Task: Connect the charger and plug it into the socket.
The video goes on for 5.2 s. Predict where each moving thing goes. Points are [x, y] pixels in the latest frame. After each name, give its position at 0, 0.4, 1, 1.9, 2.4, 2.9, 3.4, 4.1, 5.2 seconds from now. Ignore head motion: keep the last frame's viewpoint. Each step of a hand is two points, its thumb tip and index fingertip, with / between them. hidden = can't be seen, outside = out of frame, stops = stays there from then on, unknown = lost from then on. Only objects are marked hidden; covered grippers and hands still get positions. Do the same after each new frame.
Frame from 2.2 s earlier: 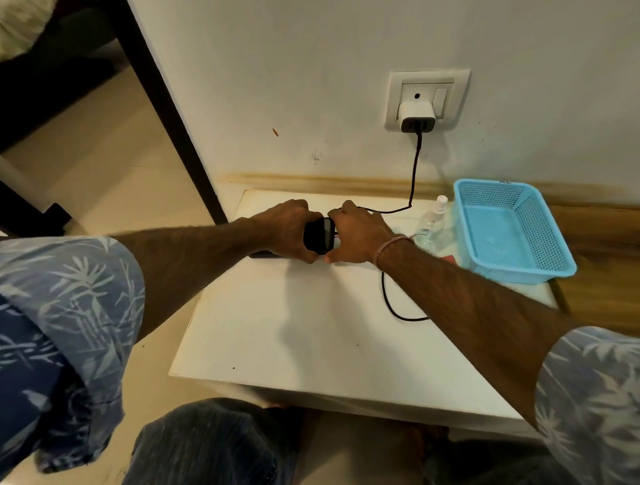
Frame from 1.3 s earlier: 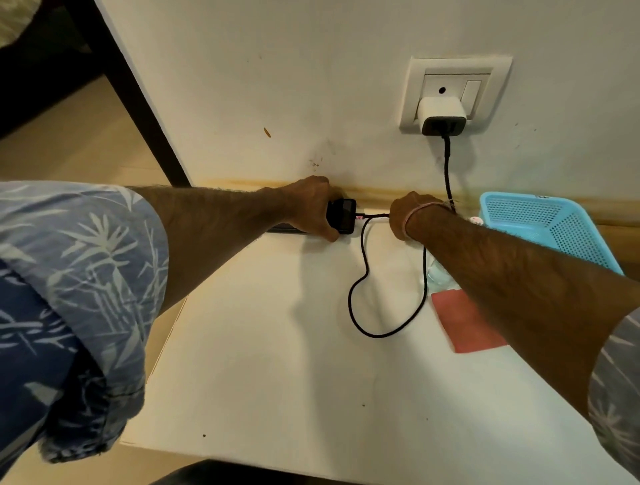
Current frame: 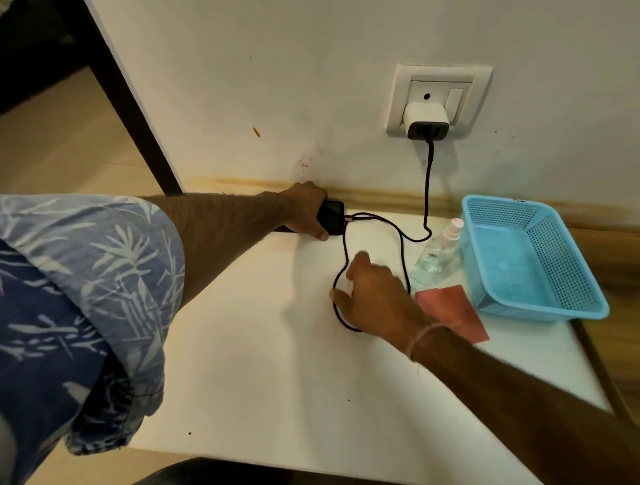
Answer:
black charging cable: [337, 280] [368, 298] [352, 287] [352, 287] [352, 287] [352, 287] [352, 287] [352, 284] [349, 283]
left hand: [326, 237]/[322, 204] [326, 238]/[324, 202] [325, 237]/[324, 197] [342, 293]/[343, 257] [342, 297]/[343, 257] [342, 299]/[342, 258] [310, 248]/[302, 215] [300, 237]/[297, 200] [301, 237]/[296, 201]
right hand: [334, 289]/[354, 274] [368, 336]/[381, 328] [392, 293]/[401, 280] [463, 118]/[453, 117] [440, 125]/[445, 114] [437, 134]/[444, 113] [390, 188]/[387, 178] [349, 222]/[347, 217] [345, 220]/[348, 213]

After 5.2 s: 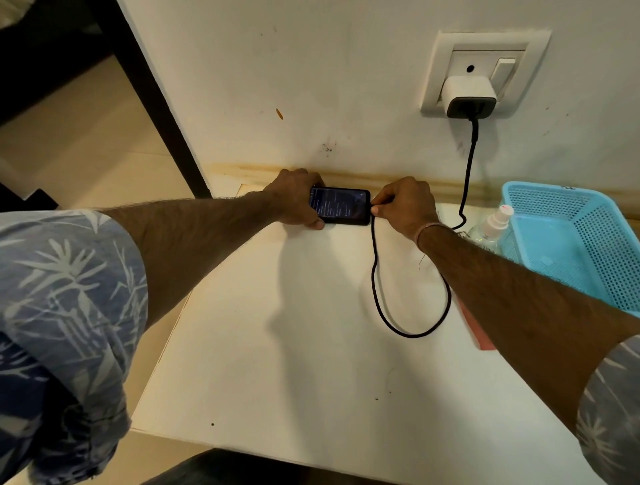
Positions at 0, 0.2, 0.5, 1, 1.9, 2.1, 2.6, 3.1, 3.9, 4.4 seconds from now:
black charging cable: [374, 275] [373, 276] [374, 276] [373, 277] [371, 277] [371, 277] [375, 283] [380, 289] [344, 267] [309, 277]
left hand: [324, 226]/[320, 189] [323, 226]/[320, 189] [322, 225]/[320, 189] [322, 225]/[319, 188] [321, 226]/[314, 185] [319, 230]/[327, 183] [441, 374]/[431, 329] [342, 253]/[352, 283] [329, 243]/[352, 202] [359, 222]/[357, 201]
right hand: [371, 209]/[374, 202] [371, 209]/[374, 202] [371, 210]/[375, 202] [371, 209]/[375, 202] [381, 236]/[390, 203] [387, 261]/[391, 234] [453, 295]/[437, 272] [462, 275]/[445, 264] [369, 282]/[369, 281] [335, 287]/[334, 283]

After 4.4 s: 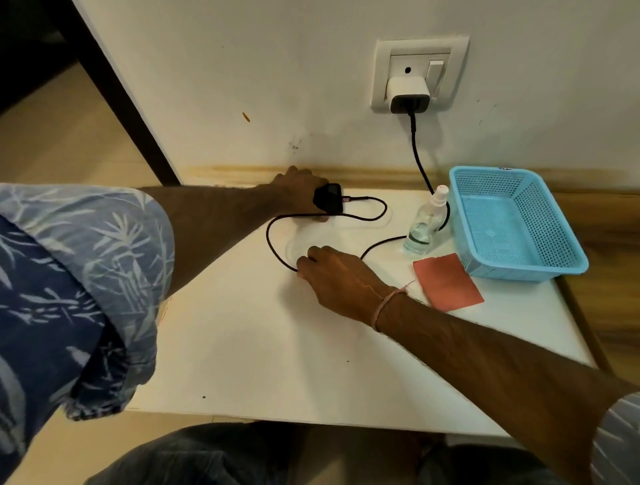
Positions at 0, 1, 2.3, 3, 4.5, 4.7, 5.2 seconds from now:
black charging cable: [285, 263] [292, 253] [295, 228] [297, 236] [317, 261] [329, 258] [335, 257]
small clear spray bottle: [426, 221] [426, 221] [426, 221] [426, 221] [462, 208] [447, 203] [446, 219]
left hand: [327, 210]/[325, 192] [275, 247]/[269, 229] [275, 228]/[271, 214] [281, 231]/[269, 203] [419, 229]/[410, 213] [426, 242]/[425, 216] [441, 243]/[438, 233]
right hand: [307, 268]/[306, 265] [316, 242]/[312, 222] [337, 224]/[323, 212] [326, 230]/[321, 213] [427, 215]/[474, 202] [435, 211]/[457, 206] [447, 208]/[448, 194]

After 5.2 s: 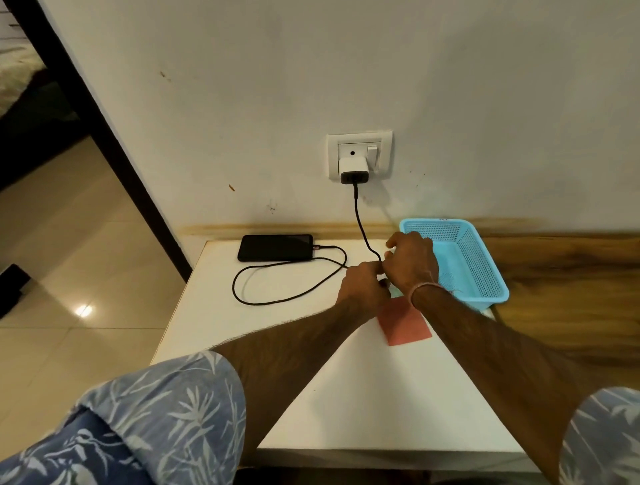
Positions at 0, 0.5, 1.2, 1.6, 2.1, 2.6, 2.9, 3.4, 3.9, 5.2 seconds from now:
black charging cable: [295, 296] [305, 298] [310, 294] [332, 280] stops
small clear spray bottle: [394, 262] [392, 250] [398, 220] [427, 206] [418, 224] stops
red cloth: [403, 321] [403, 321] [403, 321] [403, 321] [403, 321] [403, 321] [401, 325] [414, 280] [442, 249] [444, 255]
left hand: [388, 282]/[387, 274] [401, 270]/[386, 266] [399, 251]/[389, 244] [425, 258]/[408, 241] [416, 266]/[412, 251] [402, 286]/[394, 281] [394, 317]/[381, 307] [396, 270]/[397, 277] [419, 273]/[405, 258] [415, 273]/[409, 257]
right hand: [392, 253]/[393, 242] [392, 251]/[392, 243] [386, 231]/[403, 227] [412, 217]/[431, 210] [408, 238]/[421, 225] [423, 246]/[430, 222] [441, 258]/[434, 240] [440, 308]/[416, 272] [459, 261]/[442, 241] [477, 256]/[470, 242]

